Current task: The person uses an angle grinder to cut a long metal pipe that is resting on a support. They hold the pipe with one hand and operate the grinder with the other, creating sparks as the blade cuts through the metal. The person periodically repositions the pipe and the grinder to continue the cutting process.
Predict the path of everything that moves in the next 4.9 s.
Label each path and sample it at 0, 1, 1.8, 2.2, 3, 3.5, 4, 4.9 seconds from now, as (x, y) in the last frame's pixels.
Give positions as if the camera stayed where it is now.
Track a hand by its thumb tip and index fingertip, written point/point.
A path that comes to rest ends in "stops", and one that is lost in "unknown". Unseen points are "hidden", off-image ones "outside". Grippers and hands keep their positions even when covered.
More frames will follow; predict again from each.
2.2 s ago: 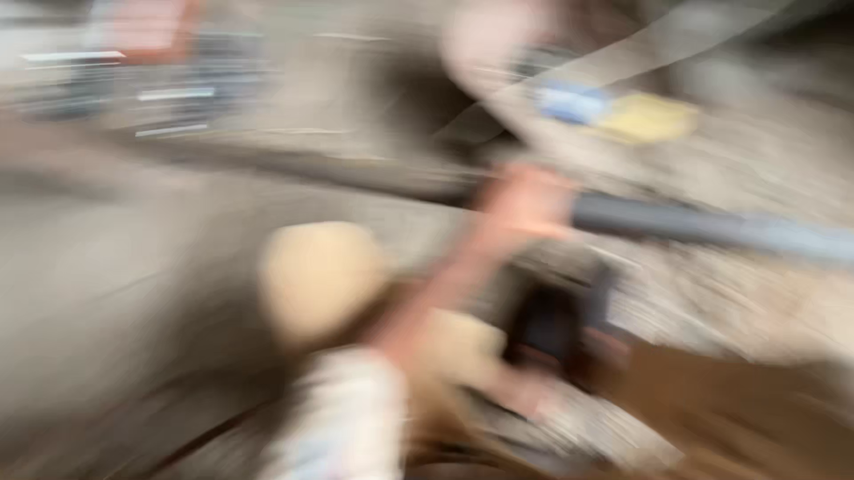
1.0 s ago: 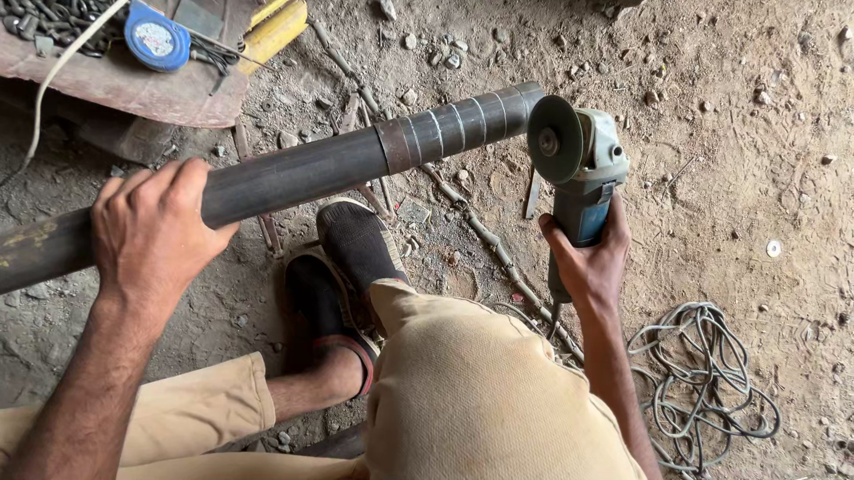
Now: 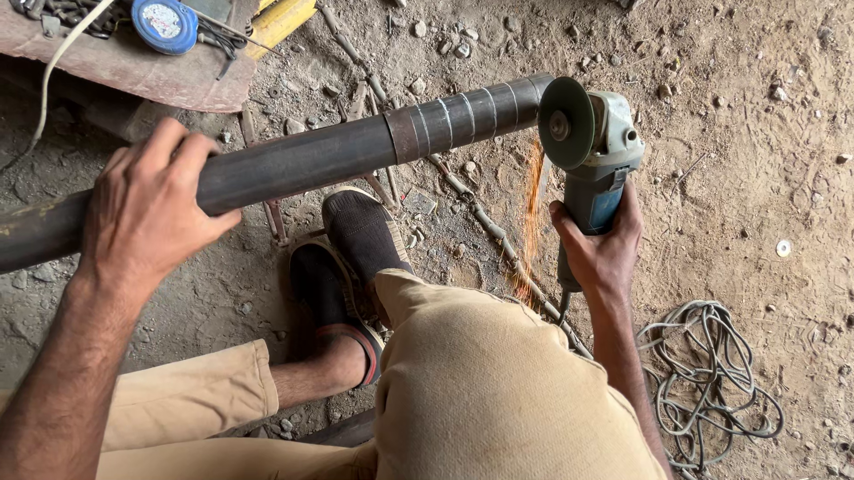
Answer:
left hand: (235, 207)/(207, 158) (238, 210)/(212, 158) (235, 226)/(209, 163) (233, 213)/(203, 161) (228, 218)/(213, 161) (232, 227)/(208, 153) (226, 218)/(208, 156) (223, 217)/(207, 152)

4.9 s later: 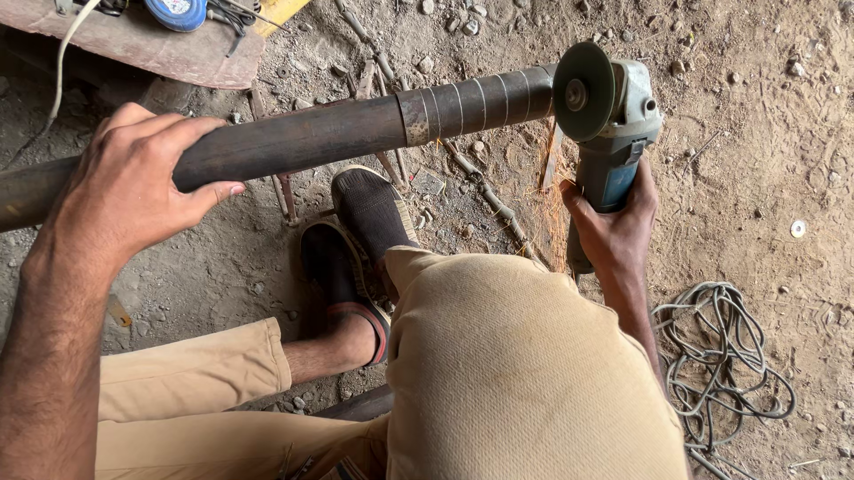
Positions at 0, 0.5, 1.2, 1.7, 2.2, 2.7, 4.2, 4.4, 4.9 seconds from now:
blue angle grinder: (608, 152) (635, 197) (616, 191) (624, 171) stops
left hand: (235, 195)/(218, 131) (245, 196)/(215, 123) (252, 185)/(222, 129) (253, 181)/(217, 134) (254, 182)/(215, 136) (255, 182)/(216, 136) (248, 176)/(211, 146) stops
right hand: (566, 189)/(600, 163) (585, 241)/(621, 206) (578, 231)/(615, 205) (586, 219)/(629, 186) (584, 218)/(626, 186) (586, 219)/(626, 184) (586, 216)/(626, 181) stops

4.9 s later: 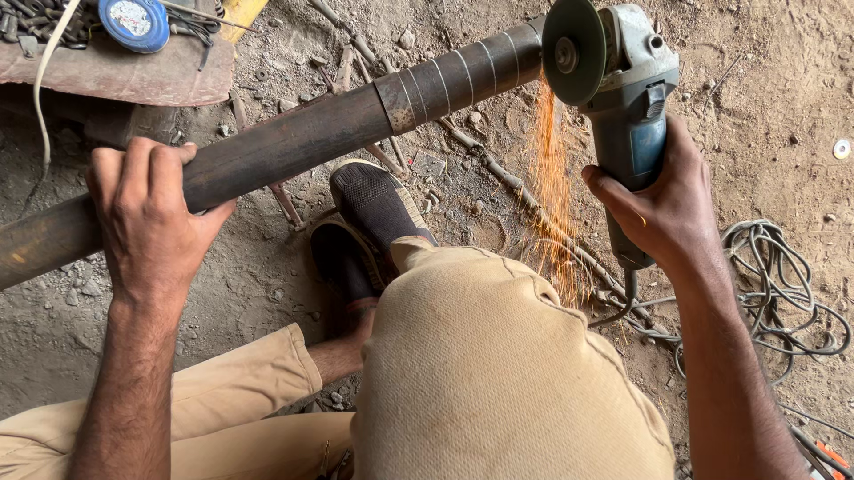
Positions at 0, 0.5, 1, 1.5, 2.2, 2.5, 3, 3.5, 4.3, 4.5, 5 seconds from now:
blue angle grinder: (624, 120) (625, 119) (625, 119) (627, 122) (625, 123) (626, 125) (628, 125) (628, 126) (638, 144) (632, 141) (622, 139)
left hand: (233, 191)/(188, 165) (231, 189)/(192, 162) (229, 187)/(192, 158) (231, 191)/(193, 149) (229, 197)/(192, 154) (231, 197)/(193, 151) (228, 195)/(192, 154) (231, 196)/(196, 146) (227, 200)/(192, 146) stops
right hand: (588, 177)/(629, 130) (590, 178)/(630, 131) (590, 178)/(628, 130) (590, 179)/(629, 129) (589, 181)/(631, 123) (587, 180)/(632, 126) (590, 182)/(635, 125) (590, 182)/(638, 121) (593, 200)/(643, 142) (594, 198)/(636, 142) (587, 195)/(635, 127)

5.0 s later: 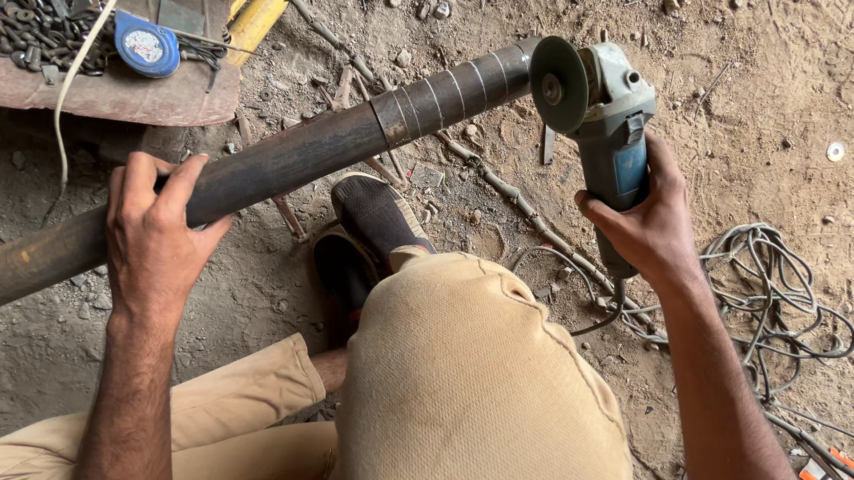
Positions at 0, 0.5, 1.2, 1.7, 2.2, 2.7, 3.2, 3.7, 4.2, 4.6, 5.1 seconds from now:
long dark metal pipe: (275, 164) (275, 164) (275, 164) (274, 165) (274, 165) (273, 165) (273, 164) (272, 165) (269, 167) (266, 171) (261, 174)
blue angle grinder: (611, 147) (612, 146) (612, 146) (611, 143) (609, 142) (610, 141) (607, 144) (608, 142) (613, 161) (646, 185) (626, 202)
right hand: (580, 201)/(623, 135) (580, 201)/(623, 132) (580, 201)/(623, 132) (579, 199)/(621, 132) (578, 199)/(615, 141) (575, 198)/(616, 136) (576, 200)/(617, 138) (576, 199)/(617, 136) (577, 206)/(622, 148) (691, 194)/(636, 197) (658, 211)/(620, 210)

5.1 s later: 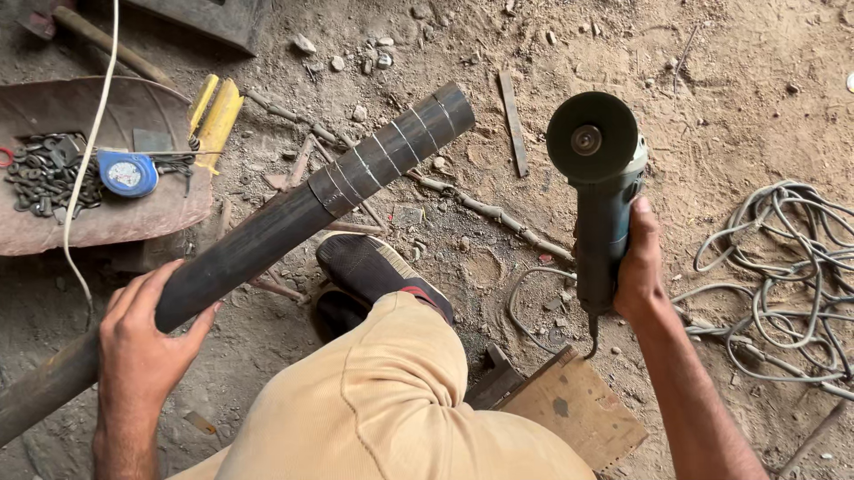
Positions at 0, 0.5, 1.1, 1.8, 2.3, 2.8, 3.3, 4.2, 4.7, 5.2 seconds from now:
long dark metal pipe: (243, 253) (253, 251) (246, 253) (244, 255) (245, 253) (247, 252) (248, 255) (248, 255) (252, 254) (259, 258)
blue angle grinder: (600, 200) (582, 191) (610, 201) (605, 220) (605, 219) (584, 142) (552, 114) (549, 119) (562, 192) (567, 198)
left hand: (212, 307)/(178, 262) (215, 313)/(179, 263) (220, 307)/(178, 265) (240, 301)/(189, 261) (239, 294)/(189, 268) (240, 292)/(194, 258) (239, 299)/(193, 257) (241, 302)/(196, 261) (233, 295)/(193, 268) (228, 291)/(186, 284)
right hand: (632, 204)/(600, 207) (567, 204)/(577, 186) (578, 242)/(594, 205) (574, 259)/(589, 222) (578, 247)/(583, 226) (543, 188)/(588, 149) (521, 163)/(561, 104) (521, 165)/(555, 105) (532, 223)/(558, 185) (541, 210)/(560, 204)

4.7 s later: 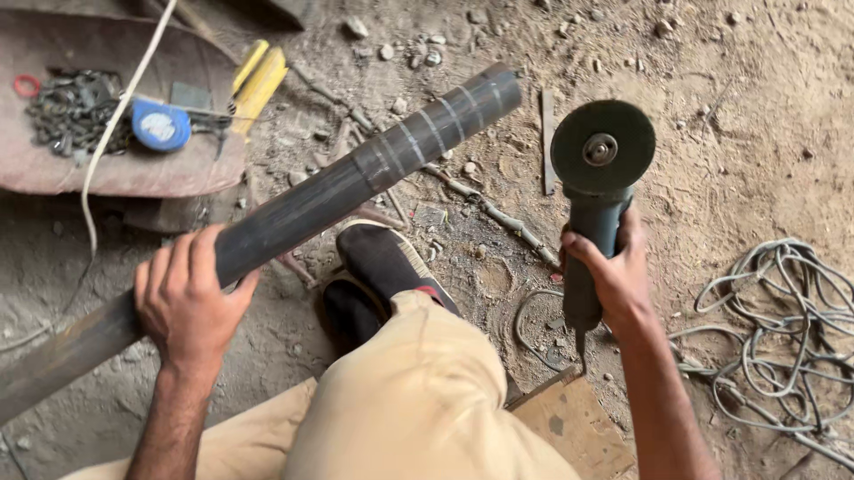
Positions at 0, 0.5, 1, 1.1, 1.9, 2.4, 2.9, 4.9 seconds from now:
long dark metal pipe: (278, 227) (282, 232) (281, 246) (284, 252) (284, 274) (252, 254) (220, 291) (225, 244)
left hand: (251, 265)/(218, 232) (245, 261)/(207, 247) (231, 271)/(205, 257) (228, 272)/(206, 264) (231, 284)/(204, 277) (191, 273)/(167, 260) (175, 329)/(132, 293) (271, 230)/(243, 215)
right hand: (566, 239)/(592, 206) (567, 228)/(582, 225) (557, 214)/(592, 201) (558, 216)/(593, 201) (563, 224)/(609, 208) (567, 236)/(565, 213) (526, 203)/(485, 156) (305, 149)/(290, 129)

